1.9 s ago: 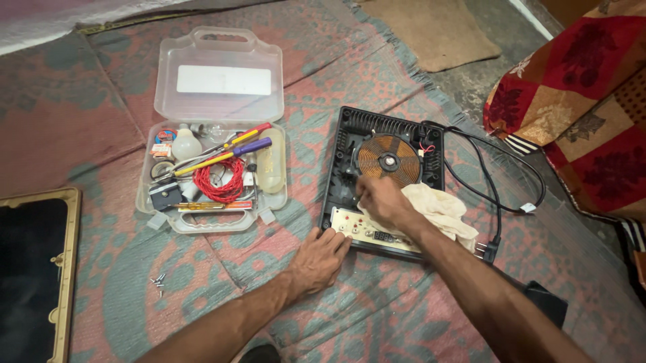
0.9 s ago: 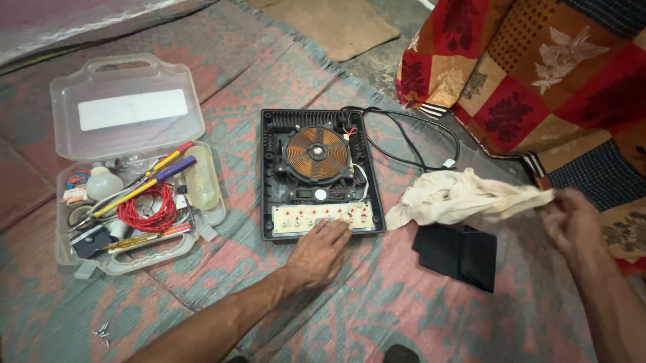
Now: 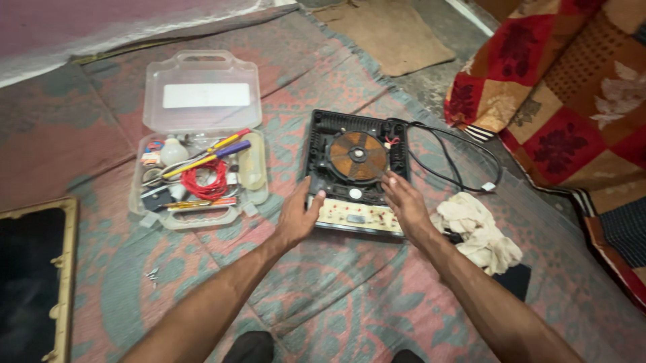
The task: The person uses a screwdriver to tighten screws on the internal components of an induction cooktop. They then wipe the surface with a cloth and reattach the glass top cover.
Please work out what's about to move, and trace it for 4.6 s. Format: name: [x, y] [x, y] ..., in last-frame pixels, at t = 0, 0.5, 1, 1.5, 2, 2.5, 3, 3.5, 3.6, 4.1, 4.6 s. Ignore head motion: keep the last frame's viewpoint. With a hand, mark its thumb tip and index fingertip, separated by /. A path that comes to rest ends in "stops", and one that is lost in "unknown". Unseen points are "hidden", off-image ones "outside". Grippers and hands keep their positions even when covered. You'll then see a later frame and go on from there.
black glass cooktop cover with beige frame: [25, 284] [25, 284] [25, 284] [25, 284] outside outside outside outside outside outside outside
left hand: [322, 194]/[307, 177] [216, 185]/[215, 178] [86, 218]/[107, 225] outside outside outside outside outside outside outside outside
right hand: [394, 180]/[389, 173] [295, 167]/[291, 162] [172, 212]/[169, 206] [101, 274]/[109, 269] [59, 301]/[65, 295] [95, 254]/[111, 243] [108, 186]/[115, 179] [60, 214]/[70, 211] [45, 227]/[56, 222] [32, 251]/[60, 234] [49, 253]/[79, 234]

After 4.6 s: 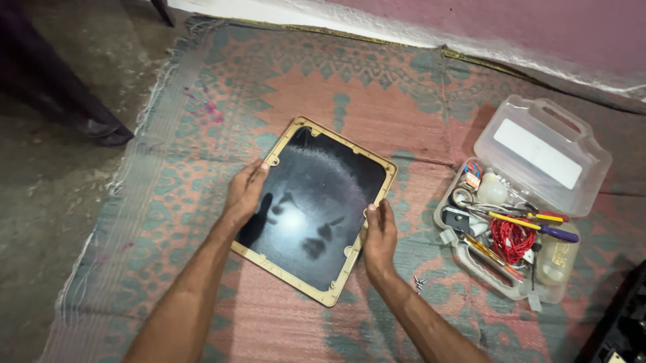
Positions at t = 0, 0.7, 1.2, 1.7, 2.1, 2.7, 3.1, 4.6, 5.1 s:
black glass cooktop cover with beige frame: [314, 208] [310, 203] [321, 223] [325, 236] [353, 237] [627, 317] outside outside outside
left hand: [265, 166]/[261, 160] [253, 173]/[259, 172] [267, 194]/[270, 203] [280, 211]/[282, 215] [303, 199]/[308, 203] [539, 226]/[534, 244] [623, 291]/[620, 289] outside outside
right hand: [373, 208]/[381, 200] [372, 217]/[388, 208] [390, 222]/[396, 215] [395, 231]/[399, 221] [430, 228]/[427, 220] outside outside outside outside

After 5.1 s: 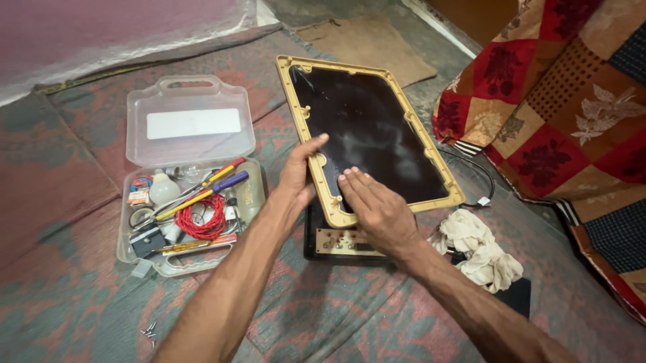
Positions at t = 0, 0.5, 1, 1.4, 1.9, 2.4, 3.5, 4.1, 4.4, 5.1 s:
black glass cooktop cover with beige frame: [368, 136] [340, 119] [402, 97] [388, 124] [381, 151] [375, 174] [364, 192] [360, 194] stops
left hand: [325, 135]/[324, 140] [354, 147]/[377, 155] [324, 146]/[333, 138] [317, 151]/[318, 138] [314, 147]/[320, 137] [315, 165]/[323, 158] [317, 182]/[302, 171] [317, 186]/[302, 175] [317, 192]/[298, 180] [321, 197]/[297, 182]
right hand: [355, 205]/[345, 176] [355, 201]/[355, 168] [450, 128]/[477, 106] [447, 160]/[449, 145] [486, 170]/[446, 168] [438, 195]/[433, 200] [423, 208]/[421, 207] [418, 211]/[418, 209] stops

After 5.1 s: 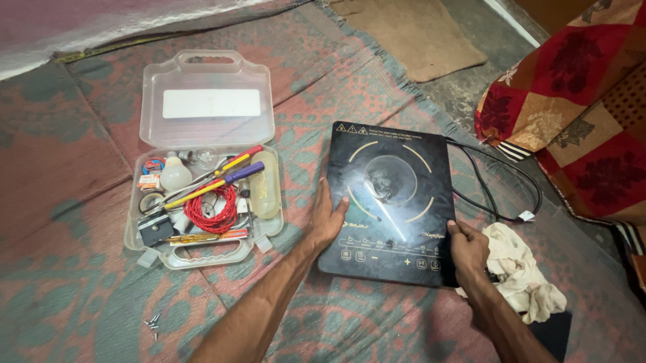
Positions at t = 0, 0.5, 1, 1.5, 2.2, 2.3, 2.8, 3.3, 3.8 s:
left hand: [346, 198]/[323, 178] [346, 200]/[323, 178] [338, 205]/[323, 178] [337, 208]/[322, 181] [335, 201]/[322, 176] [335, 198]/[324, 173] [329, 179]/[327, 194] [336, 178]/[331, 193] [343, 191]/[340, 197]
right hand: [452, 223]/[455, 220] [450, 222]/[454, 221] [449, 223]/[452, 223] [451, 222]/[453, 222] [449, 224]/[449, 224] [448, 224]/[449, 224] [449, 212]/[441, 231] [449, 211]/[440, 234] [425, 225]/[419, 230]

